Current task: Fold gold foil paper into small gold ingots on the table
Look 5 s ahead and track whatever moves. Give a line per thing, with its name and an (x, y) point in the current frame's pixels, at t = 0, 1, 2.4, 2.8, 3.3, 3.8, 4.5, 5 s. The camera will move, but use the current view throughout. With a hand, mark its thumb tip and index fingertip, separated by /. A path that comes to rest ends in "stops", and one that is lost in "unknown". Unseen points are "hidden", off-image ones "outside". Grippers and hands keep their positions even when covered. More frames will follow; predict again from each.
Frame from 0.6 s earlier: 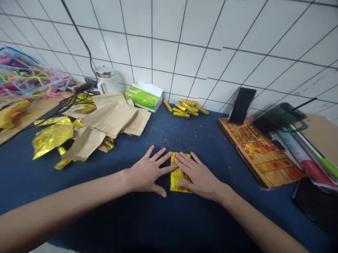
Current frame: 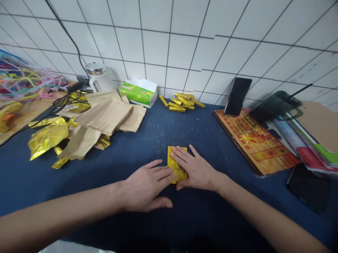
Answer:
folded gold foil paper sheet: (177, 165) (180, 165) (178, 164) (179, 165) (186, 165) (186, 165) (185, 164) (179, 167)
left hand: (173, 207)/(178, 179) (181, 190)/(186, 157) (172, 194)/(181, 161) (175, 196)/(184, 157) (177, 181)/(178, 159) (175, 183)/(176, 160) (175, 183)/(176, 161) (172, 173)/(173, 157)

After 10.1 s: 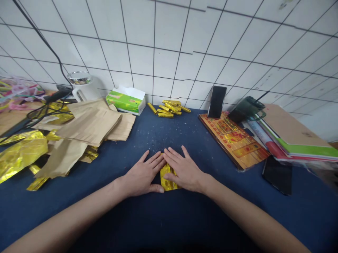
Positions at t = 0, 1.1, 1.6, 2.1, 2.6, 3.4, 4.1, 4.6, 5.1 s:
folded gold foil paper sheet: (170, 175) (171, 172) (169, 165) stops
right hand: (166, 176)/(164, 155) (177, 179)/(172, 157) (172, 172)/(169, 151) (174, 170)/(172, 152) (170, 171)/(168, 152) (170, 182)/(169, 151) (171, 160)/(164, 153) (172, 178)/(169, 148) (176, 173)/(169, 155)

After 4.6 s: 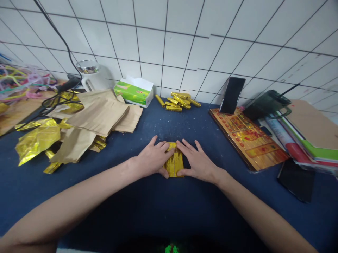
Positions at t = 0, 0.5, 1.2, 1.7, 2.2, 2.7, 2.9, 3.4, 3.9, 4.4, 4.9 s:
left hand: (170, 176)/(176, 149) (169, 176)/(177, 150) (170, 207)/(171, 172) (165, 155)/(168, 155) (165, 160)/(169, 154) (166, 163)/(166, 153) (169, 167)/(171, 147) (168, 166)/(175, 151) (169, 167)/(177, 151) (168, 167)/(176, 154) (167, 167)/(177, 157)
right hand: (178, 173)/(176, 143) (182, 168)/(176, 149) (169, 165)/(167, 152) (169, 179)/(167, 152) (171, 156)/(164, 152) (170, 162)/(165, 151) (173, 170)/(168, 150) (186, 216)/(177, 170) (187, 166)/(179, 153) (182, 166)/(178, 151) (192, 167)/(181, 165)

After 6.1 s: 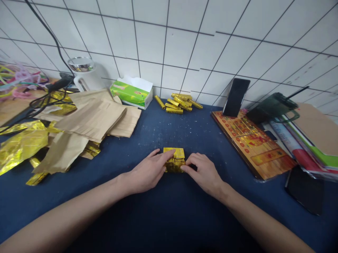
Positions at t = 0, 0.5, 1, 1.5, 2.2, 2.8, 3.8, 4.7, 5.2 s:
left hand: (162, 167)/(176, 155) (160, 169)/(177, 165) (162, 171)/(179, 168) (162, 172)/(178, 169) (164, 174)/(179, 170) (163, 173)/(178, 170) (168, 177)/(170, 168) (168, 170)/(168, 171) (167, 169)/(173, 164)
right hand: (182, 165)/(188, 170) (184, 162)/(187, 169) (185, 161)/(187, 168) (186, 161)/(188, 167) (187, 161)/(185, 155) (186, 167)/(178, 156) (185, 168)/(183, 166) (183, 166)/(185, 169) (183, 165)/(187, 169)

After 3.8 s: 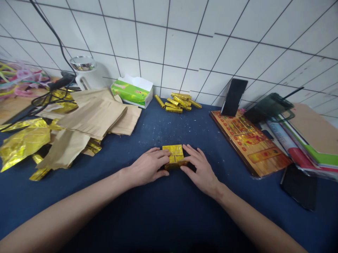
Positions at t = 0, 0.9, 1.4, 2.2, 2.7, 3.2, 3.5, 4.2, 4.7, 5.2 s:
left hand: (167, 173)/(169, 164) (168, 167)/(167, 168) (166, 166)/(172, 161) (168, 167)/(175, 164) (168, 167)/(176, 162) (169, 192)/(174, 161) (169, 197)/(174, 161) (173, 198)/(177, 166) (172, 200)/(177, 166) (168, 202)/(178, 169)
right hand: (184, 165)/(181, 163) (182, 163)/(183, 166) (182, 162)/(186, 166) (184, 159)/(178, 151) (186, 156)/(179, 154) (185, 158)/(176, 152) (185, 161)/(176, 153) (186, 157)/(176, 149) (174, 192)/(172, 158) (177, 191)/(176, 161)

